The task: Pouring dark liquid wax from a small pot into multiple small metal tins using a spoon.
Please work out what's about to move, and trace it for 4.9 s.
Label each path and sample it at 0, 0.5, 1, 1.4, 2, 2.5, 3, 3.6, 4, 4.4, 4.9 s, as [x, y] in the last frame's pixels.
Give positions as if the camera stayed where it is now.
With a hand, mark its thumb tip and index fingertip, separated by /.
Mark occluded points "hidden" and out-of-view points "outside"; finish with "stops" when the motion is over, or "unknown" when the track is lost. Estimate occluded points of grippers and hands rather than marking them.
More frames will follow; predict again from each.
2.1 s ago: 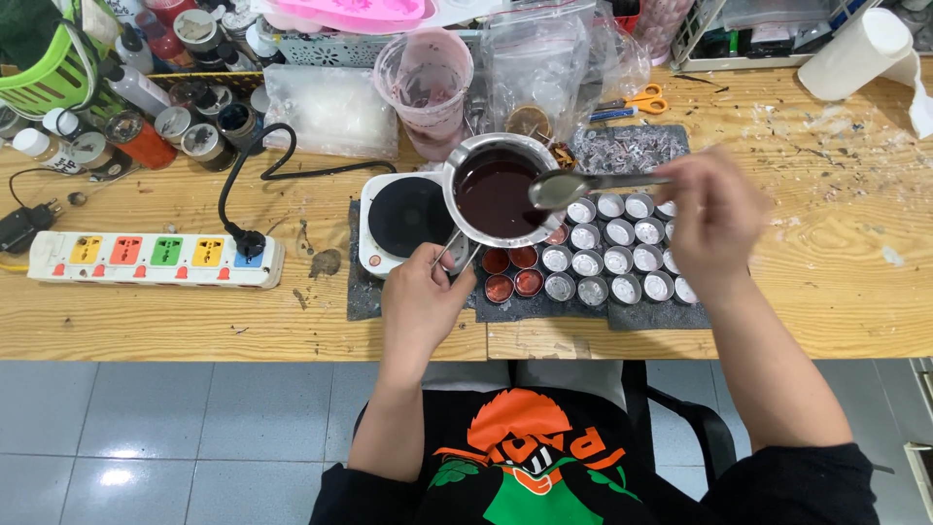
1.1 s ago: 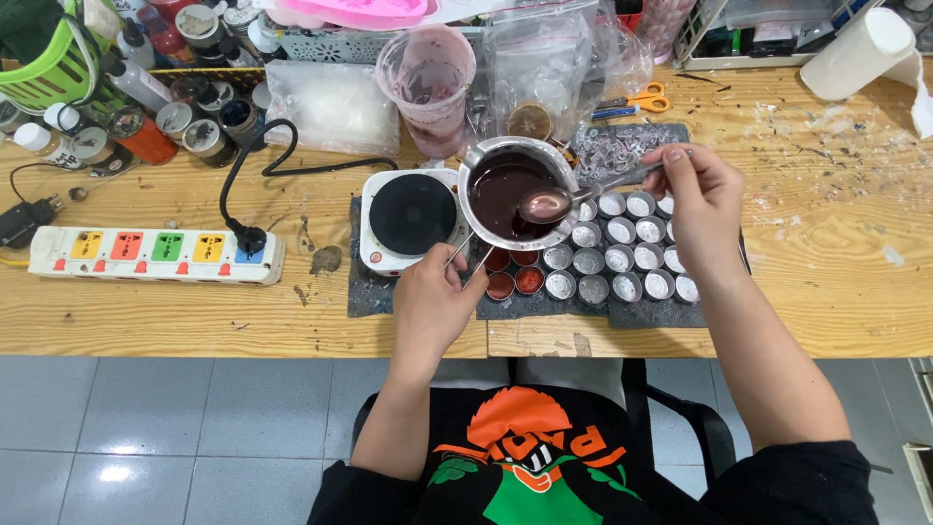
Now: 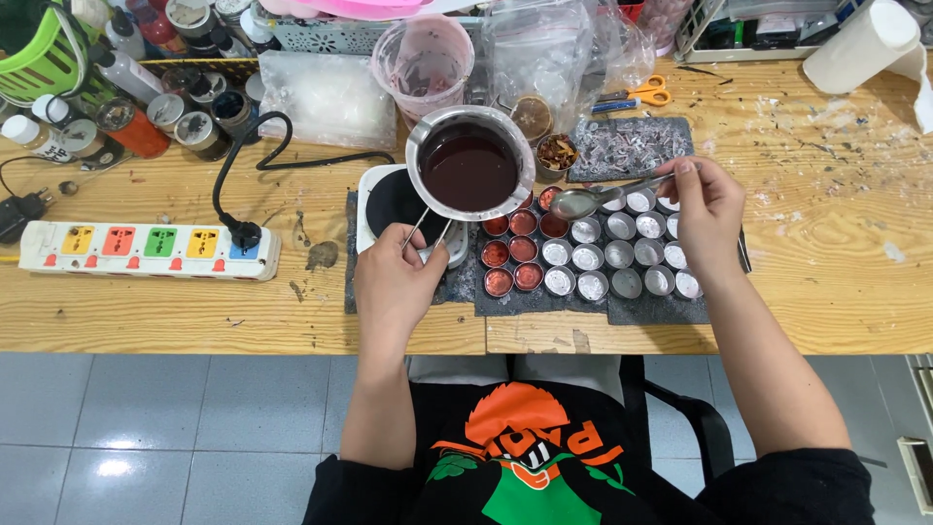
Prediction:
small steel melting pot: [469, 163] [472, 167] [498, 176] [531, 192] [505, 179] [488, 171] [506, 187] [540, 211] [528, 209] [506, 190] [508, 190]
metal spoon: [618, 191] [616, 174] [607, 152] [590, 198] [629, 205] [627, 217] [646, 197] [600, 218] [619, 220] [623, 245] [621, 254]
left hand: [441, 248]/[423, 252] [443, 252]/[425, 254] [464, 260]/[445, 261] [493, 272]/[473, 270] [475, 260]/[454, 259] [458, 254]/[436, 257] [470, 270]/[449, 270] [499, 287]/[477, 289] [492, 285]/[471, 287] [473, 270]/[452, 270] [472, 270]/[453, 272]
right hand: [680, 164]/[661, 173] [658, 164]/[644, 167] [699, 135]/[673, 141] [646, 166]/[626, 174] [706, 164]/[682, 177] [675, 200]/[659, 204] [736, 175]/[712, 184] [662, 186]/[643, 194] [694, 180]/[671, 193] [685, 214]/[667, 224] [660, 251]/[649, 257]

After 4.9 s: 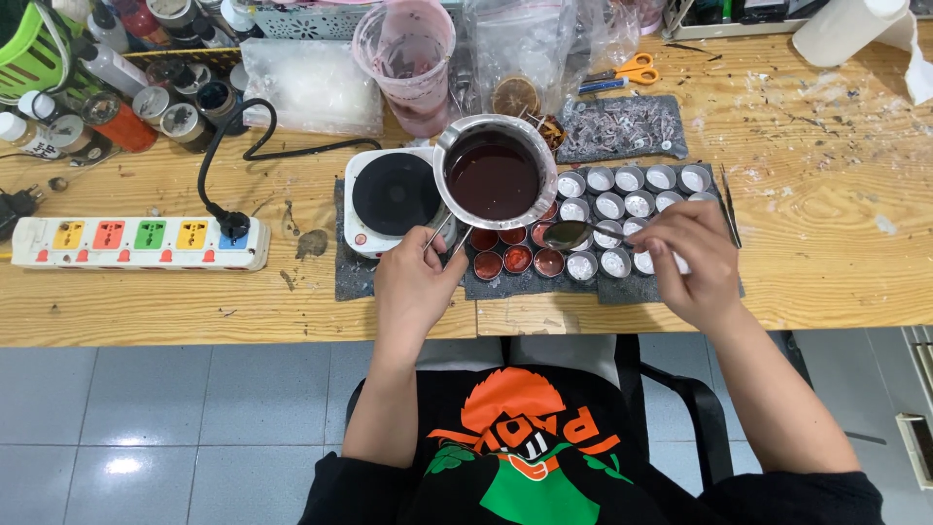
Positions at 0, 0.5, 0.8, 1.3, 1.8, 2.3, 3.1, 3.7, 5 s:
small steel melting pot: [496, 172] [500, 178] [521, 189] [507, 183] [494, 171] [508, 171] [535, 171] [486, 151] [535, 170]
metal spoon: [609, 233] [631, 183] [586, 192] [612, 206] [614, 234] [640, 177] [602, 171] [639, 151] [595, 164]
left hand: [462, 254]/[443, 256] [468, 262]/[448, 264] [486, 268]/[462, 272] [475, 265]/[455, 267] [461, 252]/[441, 255] [475, 254]/[454, 255] [499, 249]/[480, 251] [461, 235]/[441, 238] [498, 251]/[480, 252]
right hand: [648, 229]/[638, 235] [723, 169]/[700, 175] [628, 179]/[614, 185] [699, 162]/[677, 174] [659, 224]/[646, 231] [743, 159]/[713, 174] [673, 129]/[650, 144] [710, 113]/[688, 127] [635, 146]/[623, 152]

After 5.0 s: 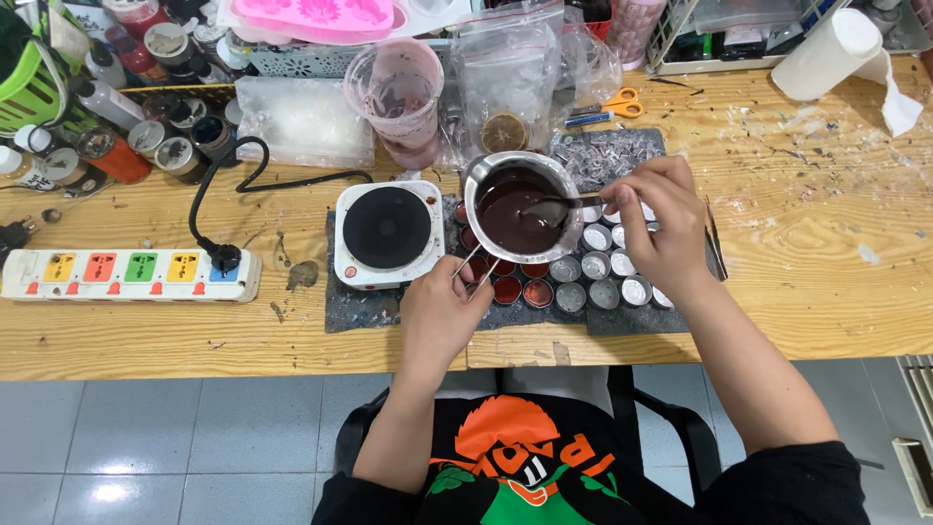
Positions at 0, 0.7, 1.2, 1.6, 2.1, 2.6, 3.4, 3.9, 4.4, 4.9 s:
small steel melting pot: [523, 207] [487, 199] [473, 193] [480, 198] [519, 208] [531, 210] [482, 188] [496, 196] [534, 210] [506, 206]
metal spoon: [580, 203] [628, 183] [625, 181] [625, 182] [584, 197] [599, 207] [629, 209] [642, 195] [593, 215] [627, 208]
left hand: [488, 285]/[471, 286] [462, 278]/[442, 281] [446, 276]/[428, 280] [451, 279]/[435, 283] [485, 285]/[466, 286] [498, 284]/[478, 284] [453, 269]/[435, 270] [464, 275]/[445, 277] [496, 286]/[477, 286] [475, 283]/[457, 283]
right hand: [618, 187]/[607, 192] [708, 148]/[685, 159] [686, 157]/[668, 169] [693, 152]/[670, 162] [627, 187]/[613, 193] [667, 168]/[646, 180] [681, 189]/[665, 197] [708, 188]/[689, 194] [633, 196]/[621, 202] [705, 173]/[681, 185]

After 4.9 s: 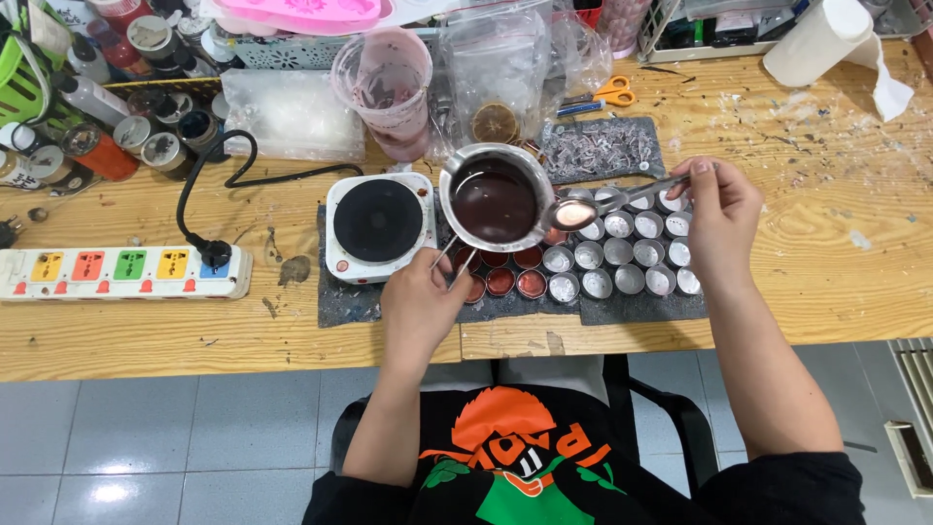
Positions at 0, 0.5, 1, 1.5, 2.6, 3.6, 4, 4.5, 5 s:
small steel melting pot: [497, 198] [479, 190] [508, 200] [535, 211] [481, 193] [534, 212] [527, 214] [488, 204] [490, 206]
metal spoon: [620, 198] [619, 201] [608, 186] [589, 221] [621, 219] [588, 221] [595, 218] [624, 245] [622, 259]
left hand: [467, 277]/[449, 277] [455, 270]/[433, 272] [475, 281]/[456, 281] [497, 287]/[477, 289] [453, 277]/[435, 281] [497, 289]/[477, 291] [490, 291]/[472, 290] [460, 285]/[440, 288] [461, 286]/[441, 287]
right hand: [697, 161]/[673, 174] [662, 188]/[649, 197] [695, 176]/[674, 181] [648, 184]/[628, 197] [673, 204]/[659, 213] [627, 201]/[615, 209] [669, 177]/[647, 189] [694, 209]/[674, 222] [665, 251]/[654, 258]

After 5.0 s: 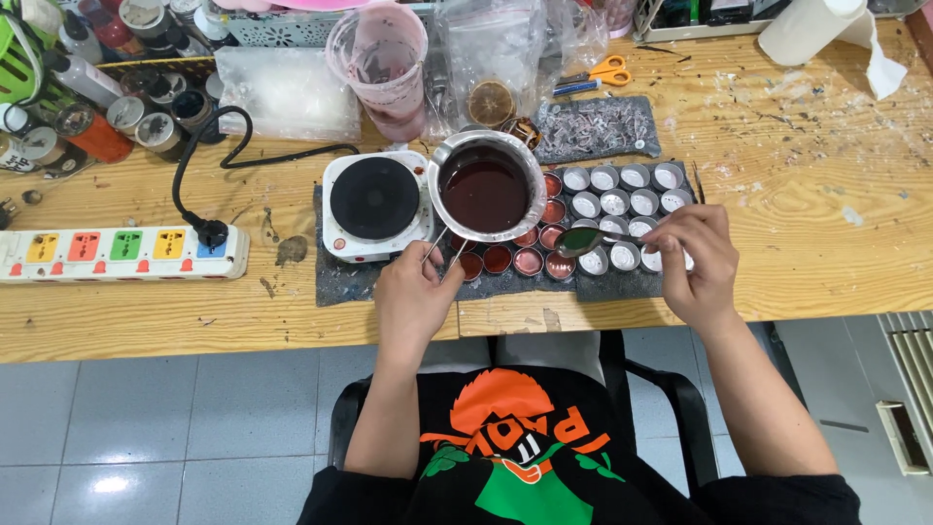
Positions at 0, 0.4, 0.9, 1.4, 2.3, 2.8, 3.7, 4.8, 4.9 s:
small steel melting pot: [487, 187] [513, 195] [537, 201] [503, 186] [490, 179] [501, 179] [509, 180] [516, 171] [524, 172]
metal spoon: [618, 238] [610, 200] [595, 210] [623, 221] [625, 224] [653, 185] [606, 185] [623, 160] [605, 163]
left hand: [458, 267]/[438, 269] [479, 273]/[462, 276] [497, 278]/[478, 276] [474, 265]/[455, 270] [460, 262]/[441, 265] [468, 260]/[450, 261] [480, 259]/[462, 260] [485, 250]/[467, 253] [491, 252]/[472, 252]
right hand: [661, 229]/[650, 237] [691, 192]/[667, 197] [661, 174]/[640, 185] [694, 183]/[672, 196] [697, 205]/[676, 216] [748, 168]/[721, 176] [686, 144]/[662, 157] [713, 152]/[685, 161] [659, 155]/[640, 160]

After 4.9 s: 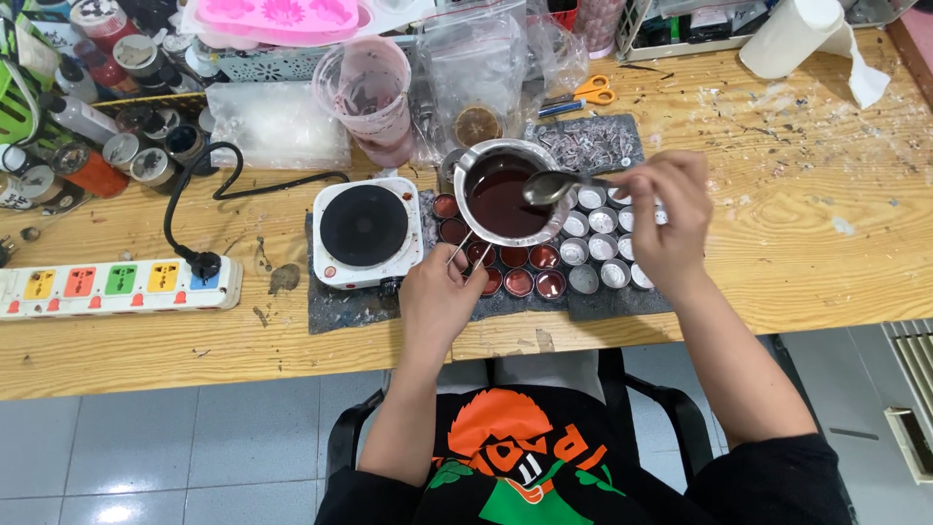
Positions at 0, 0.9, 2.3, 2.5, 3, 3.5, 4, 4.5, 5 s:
small steel melting pot: [510, 193] [496, 191] [526, 199] [516, 200] [484, 193] [492, 192] [544, 199] [535, 204] [484, 189]
metal spoon: [586, 182] [621, 167] [582, 197] [599, 186] [623, 163] [637, 152] [594, 200] [620, 196] [640, 192]
left hand: [481, 271]/[463, 272] [472, 267]/[454, 270] [497, 275]/[479, 276] [490, 277]/[471, 278] [462, 270]/[445, 273] [468, 269]/[452, 273] [508, 278]/[488, 280] [504, 278]/[484, 281] [462, 267]/[445, 270]
right hand: [638, 174]/[620, 179] [697, 130]/[674, 143] [641, 158]/[623, 169] [669, 142]/[647, 155] [677, 143]/[660, 152] [689, 143]/[668, 154] [626, 176]/[616, 183] [691, 154]/[669, 170] [706, 160]/[685, 173]

